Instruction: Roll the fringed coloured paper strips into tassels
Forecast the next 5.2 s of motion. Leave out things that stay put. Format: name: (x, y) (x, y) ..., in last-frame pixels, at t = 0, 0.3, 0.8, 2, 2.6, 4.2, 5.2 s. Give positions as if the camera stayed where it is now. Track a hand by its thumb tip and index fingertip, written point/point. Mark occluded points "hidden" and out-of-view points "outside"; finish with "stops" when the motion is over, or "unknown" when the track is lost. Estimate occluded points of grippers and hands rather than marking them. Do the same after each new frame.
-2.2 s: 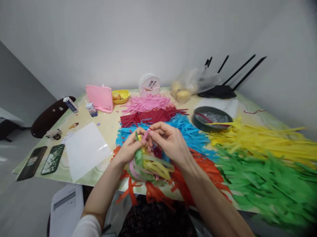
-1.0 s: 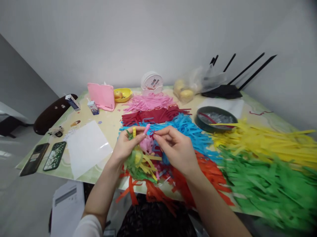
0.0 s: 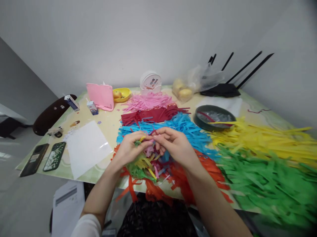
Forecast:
multicoloured paper tassel bunch: (146, 160) (147, 156) (143, 159) (144, 160) (146, 158) (141, 164) (146, 149)
left hand: (155, 143)/(156, 142) (152, 140)/(152, 136) (144, 137)/(141, 135) (147, 139)/(141, 136) (144, 135)/(147, 133) (141, 141)/(140, 139) (146, 145)/(148, 140)
right hand: (152, 136)/(154, 136) (171, 123)/(171, 125) (151, 132)/(150, 131) (147, 143)/(146, 134) (163, 128)/(163, 128) (144, 145)/(148, 142) unknown

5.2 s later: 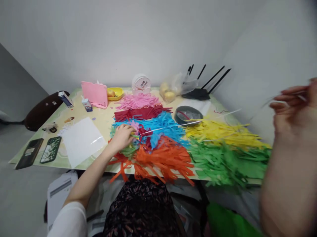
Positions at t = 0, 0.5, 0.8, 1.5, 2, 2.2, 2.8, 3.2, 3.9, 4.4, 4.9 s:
multicoloured paper tassel bunch: (136, 138) (138, 137) (138, 137) (138, 137) (136, 144) (146, 147) (146, 150) (146, 151) (137, 158) (150, 153) (162, 157)
thin white ribbon: hidden (228, 122) (166, 113) (134, 119) (127, 140) (108, 145) (180, 143) (172, 138) (136, 141) (146, 124) (164, 122)
left hand: (136, 136)/(138, 132) (202, 116)/(196, 127) (128, 90)/(128, 95) (118, 127)/(117, 127) (115, 147)/(108, 152) (100, 124)/(101, 128) (93, 135)/(94, 141) (98, 135)/(96, 140) (143, 106)/(139, 118) (154, 127)/(137, 114) (155, 137)/(148, 135)

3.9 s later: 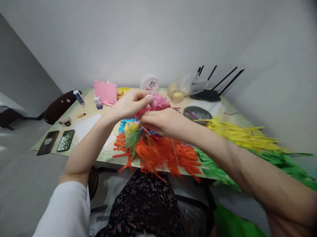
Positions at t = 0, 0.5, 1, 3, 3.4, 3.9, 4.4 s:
multicoloured paper tassel bunch: (148, 144) (159, 141) (170, 146) (131, 156) (132, 150) (101, 116) (131, 117)
thin white ribbon: (146, 130) (155, 116) (173, 115) (213, 122) (211, 120) (162, 116) (179, 124)
left hand: (154, 98)/(150, 110) (163, 118)/(148, 107) (163, 129)/(157, 128) (132, 147)/(133, 143) (131, 141)/(129, 138) (98, 103)/(96, 103) (133, 110)/(135, 107)
right hand: (146, 123)/(142, 128) (154, 107)/(153, 110) (179, 103)/(181, 106) unknown

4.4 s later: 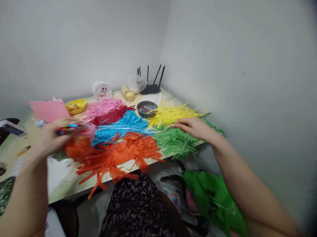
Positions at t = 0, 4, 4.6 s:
multicoloured paper tassel bunch: (78, 142) (114, 173) (112, 171)
thin white ribbon: (129, 129) (89, 146) (112, 149)
left hand: (78, 133)/(82, 128) (102, 152)/(98, 148) (107, 151)/(103, 158)
right hand: (173, 125)/(177, 131) (91, 149)/(93, 150) (121, 151)/(120, 155)

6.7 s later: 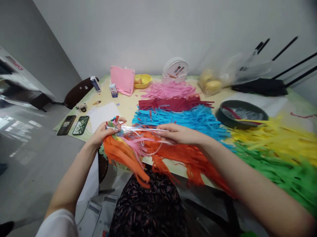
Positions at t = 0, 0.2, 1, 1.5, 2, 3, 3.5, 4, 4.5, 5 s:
multicoloured paper tassel bunch: (124, 148) (124, 148) (142, 154) (140, 146) (130, 134) (132, 128) (124, 131) (126, 122) stops
thin white ribbon: (140, 131) (140, 131) (131, 128) (114, 123) (118, 118) hidden hidden hidden hidden hidden
white cardboard packaging envelope: (90, 181) (90, 181) (90, 181) (90, 181) (90, 181) (90, 181) (84, 179) (68, 180) (122, 163) (146, 157)
left hand: (120, 131)/(118, 131) (122, 128)/(120, 128) (132, 136)/(132, 131) (119, 121)/(121, 121) (116, 116)/(119, 114) (79, 148)/(79, 143) (83, 186)/(78, 188) (58, 189)/(61, 186) (102, 155)/(98, 143) (132, 141)/(119, 139)

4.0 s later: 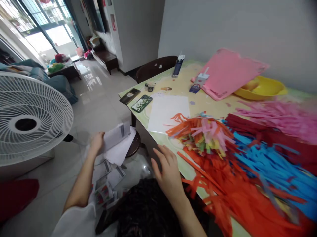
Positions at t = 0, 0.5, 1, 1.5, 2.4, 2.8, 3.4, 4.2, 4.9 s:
white cardboard packaging envelope: (115, 137) (208, 183) (251, 202) (262, 220) (264, 222) (264, 222) (266, 181) (252, 197) (250, 199)
left hand: (105, 136)/(106, 136) (179, 151)/(192, 138) (226, 162)/(204, 146) (241, 173)/(199, 153) (225, 155)/(206, 163) (218, 153)/(200, 161) (215, 144)/(196, 152) (219, 161)/(205, 147) (217, 158)/(204, 156)
right hand: (153, 159)/(151, 148) (207, 184)/(198, 173) (249, 210)/(235, 198) (249, 224)/(227, 200) (295, 215)/(267, 218) outside/(288, 228) (285, 200)/(256, 197) (283, 199)/(295, 197) (295, 212)/(293, 217)

